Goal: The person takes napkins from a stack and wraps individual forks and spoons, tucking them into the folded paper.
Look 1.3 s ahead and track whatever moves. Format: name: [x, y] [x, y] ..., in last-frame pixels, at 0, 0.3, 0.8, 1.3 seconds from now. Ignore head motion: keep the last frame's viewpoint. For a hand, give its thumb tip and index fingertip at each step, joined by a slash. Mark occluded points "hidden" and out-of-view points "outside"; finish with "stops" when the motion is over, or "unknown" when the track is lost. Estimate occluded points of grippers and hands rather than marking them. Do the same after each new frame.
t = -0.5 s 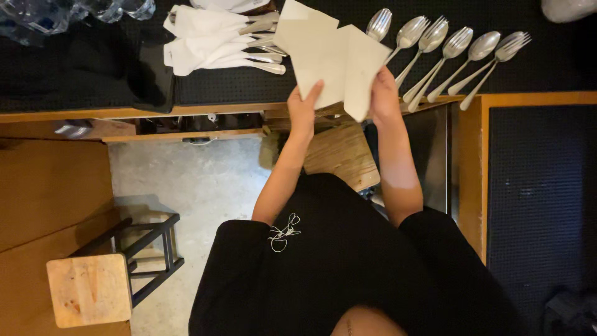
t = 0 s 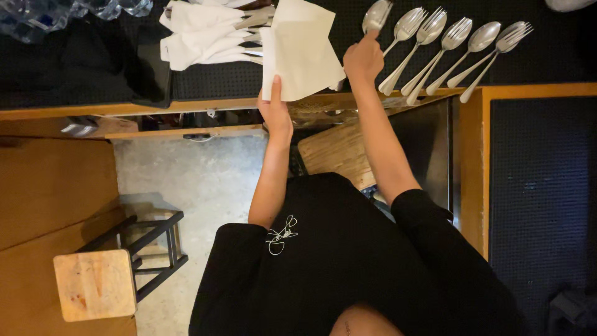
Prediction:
white paper napkin: [300, 62] [291, 57] [297, 61] [299, 90]
silver fork and spoon pair: [363, 45] [361, 43] [309, 96] [312, 124]
left hand: [276, 79]/[278, 70] [261, 79]/[265, 65] [288, 72]/[288, 62] [230, 146]/[285, 113]
right hand: [353, 43]/[365, 38] [359, 40]/[368, 41] [310, 109]/[313, 106] [324, 152]/[300, 135]

